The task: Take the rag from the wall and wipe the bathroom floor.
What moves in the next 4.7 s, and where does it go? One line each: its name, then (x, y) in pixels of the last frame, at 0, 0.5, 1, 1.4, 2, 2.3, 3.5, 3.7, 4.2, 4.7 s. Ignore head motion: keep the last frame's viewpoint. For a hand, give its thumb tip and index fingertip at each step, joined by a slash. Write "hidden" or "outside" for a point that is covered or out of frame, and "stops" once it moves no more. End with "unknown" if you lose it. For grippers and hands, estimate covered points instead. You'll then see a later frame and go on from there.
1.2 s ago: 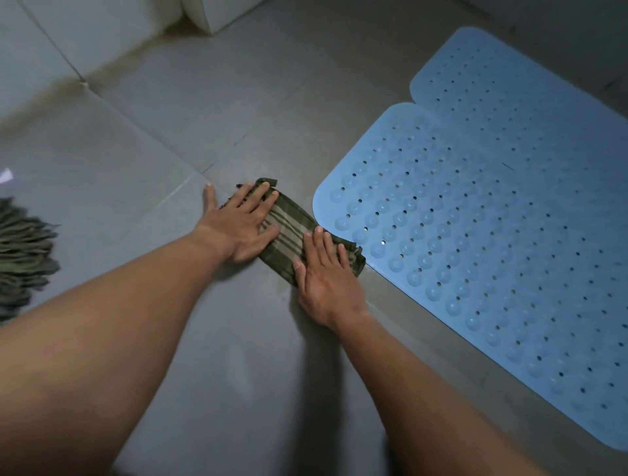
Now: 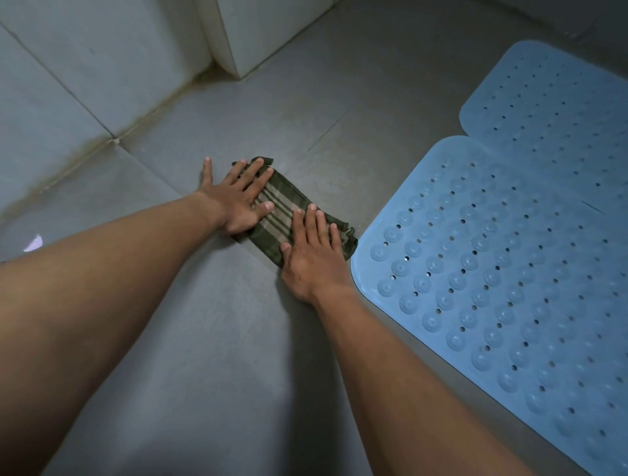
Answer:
green plaid rag: (286, 214) (292, 203) (295, 200) (324, 167) (343, 141) (355, 129) (397, 92) (411, 76) (434, 47) (449, 32)
left hand: (274, 200)/(269, 167) (275, 197)/(271, 164) (279, 190)/(275, 156) (308, 157)/(310, 125) (332, 128)/(335, 102) (349, 114)/(349, 90) (389, 82)/(386, 60) (405, 66)/(401, 46) (434, 35)/(433, 20) (446, 21)/(442, 6)
right hand: (289, 238)/(302, 206) (301, 220)/(317, 188) (300, 218)/(326, 199) (329, 177)/(357, 156) (355, 147)/(384, 135) (368, 136)/(395, 121) (409, 91)/(433, 85) (422, 77)/(443, 73) (443, 46)/(466, 38) (463, 23)/(480, 27)

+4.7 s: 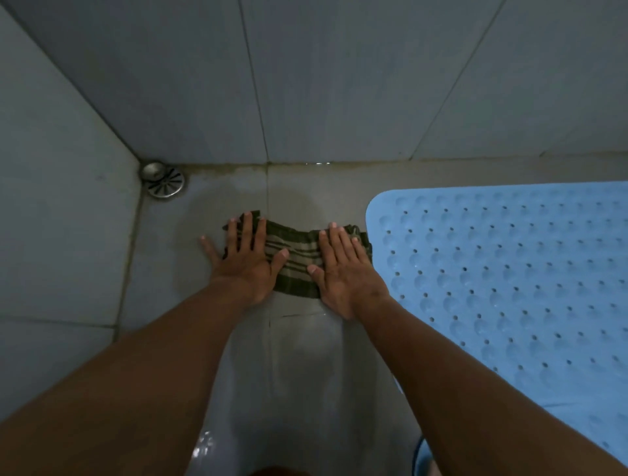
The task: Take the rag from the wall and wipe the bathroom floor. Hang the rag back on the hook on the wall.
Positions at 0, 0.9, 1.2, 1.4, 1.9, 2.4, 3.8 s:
green plaid rag: (298, 257) (298, 206) (302, 203) (305, 205) (322, 106) hidden hidden
left hand: (285, 246)/(261, 216) (286, 202)/(262, 176) (272, 191)/(259, 169) (271, 192)/(262, 181) (267, 86)/(258, 81) unknown
right hand: (315, 261)/(325, 226) (314, 200)/(327, 173) (335, 203)/(330, 170) (337, 192)/(337, 176) (378, 89)/(369, 83) unknown

